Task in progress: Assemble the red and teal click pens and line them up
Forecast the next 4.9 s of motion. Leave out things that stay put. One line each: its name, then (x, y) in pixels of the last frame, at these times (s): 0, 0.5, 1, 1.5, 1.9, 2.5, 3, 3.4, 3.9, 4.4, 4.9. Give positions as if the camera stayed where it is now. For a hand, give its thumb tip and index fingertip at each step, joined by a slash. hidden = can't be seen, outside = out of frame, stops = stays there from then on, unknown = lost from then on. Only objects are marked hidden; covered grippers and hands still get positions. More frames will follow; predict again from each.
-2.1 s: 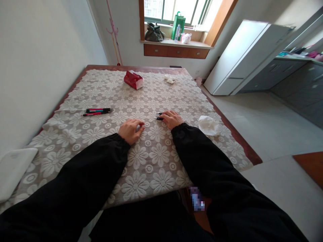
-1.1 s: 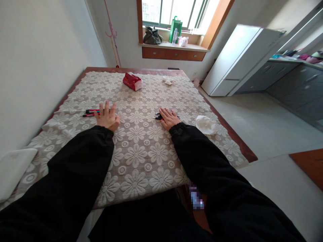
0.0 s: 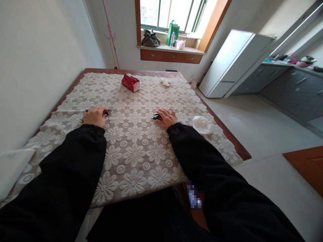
red click pen barrel: hidden (119, 114) (148, 122) (147, 126) (147, 128) (147, 128) (145, 129) (146, 127) (147, 126) stops
black pen grip tip section: hidden hidden (143, 123) (144, 127) (143, 129) (141, 128) (142, 130) (143, 128) (141, 127) (144, 126) (143, 126)
left hand: (106, 115)/(107, 112) (119, 108)/(119, 103) (142, 125)/(139, 122) (142, 128)/(142, 128) (141, 128)/(142, 130) (144, 129)/(144, 127) (143, 127)/(141, 132) (143, 127)/(142, 128) (144, 128)/(143, 126) (142, 127)/(142, 127) (141, 126)/(142, 126)
right hand: (156, 120)/(156, 112) (152, 123)/(152, 113) (149, 121)/(147, 122) (146, 128)/(150, 128) (145, 129)/(150, 129) (146, 128)/(150, 128) (145, 129)/(149, 129) (145, 129)/(148, 128) (146, 127)/(148, 128) stops

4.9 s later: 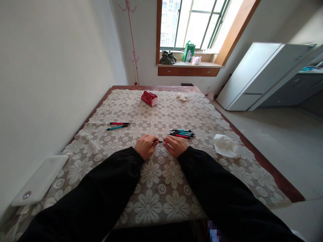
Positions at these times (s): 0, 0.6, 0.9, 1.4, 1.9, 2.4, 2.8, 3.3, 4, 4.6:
thin white pen refill: hidden hidden (164, 140) (164, 142) (164, 142) (165, 143) (170, 133) (167, 137) (164, 143) (163, 143)
right hand: (165, 143)/(164, 142) (169, 139)/(169, 141) (167, 142)/(166, 143) (169, 141)/(168, 142) (166, 143)/(166, 144) (165, 144)/(167, 142) (172, 139)/(171, 139) (168, 145)/(165, 144) (170, 145)/(166, 143) (165, 143)/(164, 139)

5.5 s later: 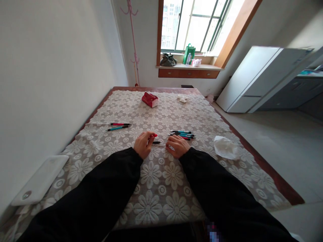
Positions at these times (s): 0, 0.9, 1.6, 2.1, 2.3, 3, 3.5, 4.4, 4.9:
red click pen barrel: (153, 136) (156, 138) (156, 135) (159, 141) (158, 143) (159, 148) (159, 147) (157, 146) (157, 142)
thin white pen refill: (160, 145) (165, 145) (165, 142) (169, 144) (170, 145) (173, 138) (173, 141) (172, 143) (184, 135)
left hand: (153, 137)/(156, 137) (155, 140)/(159, 138) (154, 138)/(158, 133) (159, 143)/(161, 141) (159, 145)/(161, 144) (161, 150)/(163, 147) (162, 150)/(163, 146) (159, 148)/(160, 147) (158, 145)/(159, 143)
right hand: (166, 146)/(167, 147) (167, 143)/(167, 145) (169, 142)/(167, 144) (170, 143)/(169, 144) (171, 144)/(169, 145) (170, 141)/(170, 143) (169, 142)/(168, 144) (171, 142)/(173, 144) (184, 133)/(179, 137)

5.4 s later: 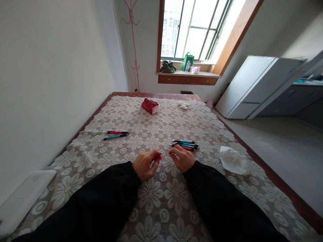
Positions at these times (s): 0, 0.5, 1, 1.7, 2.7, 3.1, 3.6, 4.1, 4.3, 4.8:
red click pen barrel: (158, 158) (160, 159) (160, 160) (161, 161) (161, 159) (161, 160) (161, 161) (154, 153) (152, 150) (152, 150)
thin white pen refill: (175, 155) (172, 157) (172, 159) (180, 160) (171, 160) (172, 161) (172, 161) hidden hidden hidden
left hand: (158, 161)/(160, 159) (162, 163)/(163, 159) (162, 163)/(164, 160) (163, 164)/(165, 161) (162, 161)/(164, 159) (161, 162)/(164, 160) (161, 162)/(164, 160) (156, 155)/(158, 153) (153, 152)/(155, 149) (154, 152)/(156, 149)
right hand: (171, 153)/(169, 155) (167, 158)/(168, 157) (166, 159)/(166, 156) (177, 153)/(170, 160) (169, 161)/(173, 163) (169, 160)/(173, 163) (168, 163)/(173, 163) (164, 163)/(163, 156) (162, 167)/(158, 158) (162, 166)/(158, 154)

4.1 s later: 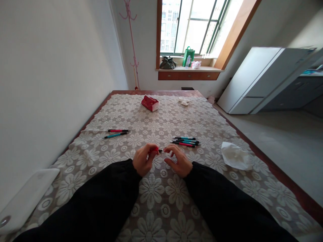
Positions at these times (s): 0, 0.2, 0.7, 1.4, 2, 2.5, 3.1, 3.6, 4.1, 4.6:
red click pen barrel: (154, 151) (152, 147) (153, 147) (154, 146) (153, 147) (156, 149) (156, 150) (156, 152) (158, 154) (160, 159)
thin white pen refill: hidden hidden hidden hidden hidden hidden (176, 144) (170, 147) (166, 153) (166, 158)
left hand: (156, 152)/(159, 150) (153, 149)/(156, 146) (154, 149)/(156, 146) (155, 149)/(156, 146) (156, 149)/(157, 146) (158, 152)/(161, 147) (160, 151)/(158, 151) (160, 153)/(158, 152) (162, 155)/(161, 153) (164, 159)/(164, 156)
right hand: (165, 160)/(164, 153) (163, 163)/(158, 155) (163, 162)/(159, 151) (161, 166)/(156, 154) (166, 164)/(159, 159) (168, 156)/(164, 157) (176, 146)/(174, 145) (174, 148)/(172, 149) (170, 153)/(168, 153) (167, 159)/(165, 154)

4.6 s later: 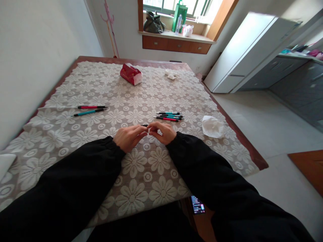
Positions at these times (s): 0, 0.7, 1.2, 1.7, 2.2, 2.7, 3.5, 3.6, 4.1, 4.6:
red click pen barrel: (142, 134) (132, 126) (135, 128) (140, 127) (141, 129) (139, 130) (140, 132) (141, 133) (145, 132) (145, 132)
black pen grip tip section: (144, 125) (144, 125) (151, 129) (162, 121) (161, 125) (160, 123) (149, 130) stops
thin white pen refill: (148, 133) (142, 121) hidden hidden hidden hidden hidden hidden hidden hidden
left hand: (146, 134)/(147, 132) (137, 124)/(138, 123) (141, 127)/(141, 126) (143, 130)/(144, 129) (144, 130)/(144, 129) (143, 131)/(145, 130) (144, 133)/(145, 133) (145, 133)/(145, 133) (147, 132)/(150, 129) (148, 134)/(148, 131)
right hand: (149, 133)/(147, 129) (147, 136)/(144, 132) (153, 129)/(155, 129) (162, 120)/(158, 119) (160, 123)/(162, 119) (162, 123)/(164, 122) (153, 132)/(154, 131) stops

